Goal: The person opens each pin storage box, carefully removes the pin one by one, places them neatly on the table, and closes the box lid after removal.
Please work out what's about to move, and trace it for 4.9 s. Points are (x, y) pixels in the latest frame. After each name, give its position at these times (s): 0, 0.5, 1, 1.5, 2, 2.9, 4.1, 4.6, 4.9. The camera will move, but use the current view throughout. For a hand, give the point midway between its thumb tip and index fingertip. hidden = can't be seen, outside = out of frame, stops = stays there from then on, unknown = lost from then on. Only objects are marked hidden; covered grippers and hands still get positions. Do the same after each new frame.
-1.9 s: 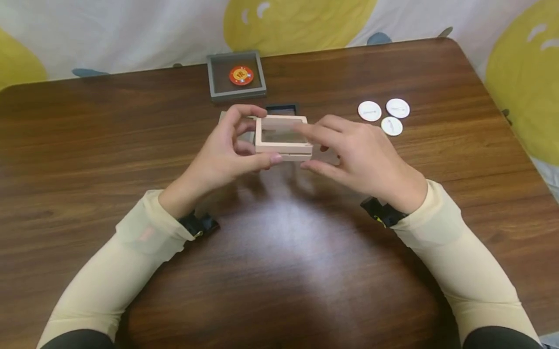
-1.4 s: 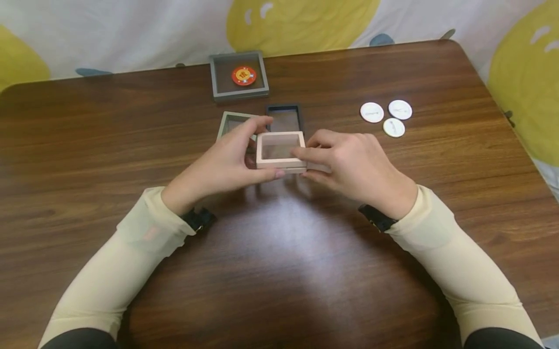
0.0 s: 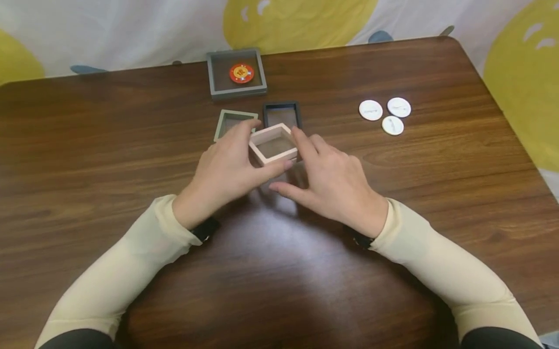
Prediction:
small pink display box: (274, 145) (289, 152) (273, 167) (268, 167) (239, 166) (229, 168) stops
large gray display box: (237, 74) (237, 74) (237, 74) (237, 74) (237, 74) (237, 74) (237, 74) (237, 73) (229, 83)
round red and yellow pin with white back: (241, 74) (241, 74) (241, 74) (241, 74) (241, 74) (241, 74) (241, 74) (242, 73) (234, 83)
left hand: (271, 145) (280, 149) (273, 165) (268, 169) (239, 169) (233, 177) (204, 89) (224, 103) (219, 106)

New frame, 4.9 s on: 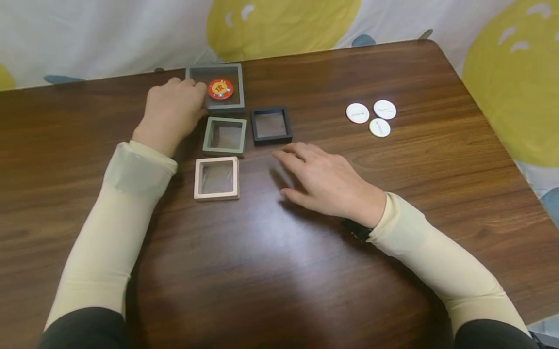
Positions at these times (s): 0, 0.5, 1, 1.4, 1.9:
large gray display box: (215, 89) (208, 89) (241, 85) (260, 96) (276, 125)
round red and yellow pin with white back: (220, 89) (213, 88) (244, 84) (262, 96) (278, 127)
left hand: (205, 113) (202, 115) (215, 111) (224, 117) (238, 133)
right hand: (273, 173) (273, 175) (275, 163) (281, 149) (291, 144)

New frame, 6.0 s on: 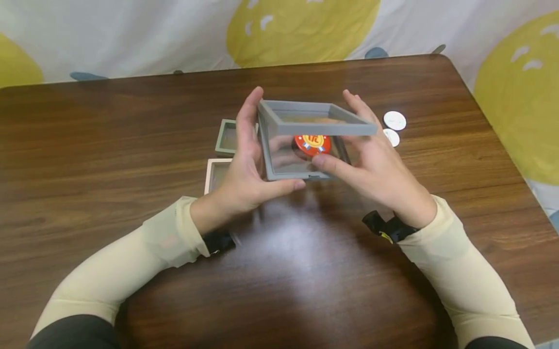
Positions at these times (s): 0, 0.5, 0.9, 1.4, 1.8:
large gray display box: (309, 142) (310, 142) (306, 134) (291, 122) (290, 122)
round red and yellow pin with white back: (313, 143) (320, 146) (341, 140) (363, 133) (359, 123)
left hand: (277, 139) (279, 143) (267, 129) (255, 122) (256, 121)
right hand: (308, 143) (315, 152) (326, 143) (344, 138) (340, 127)

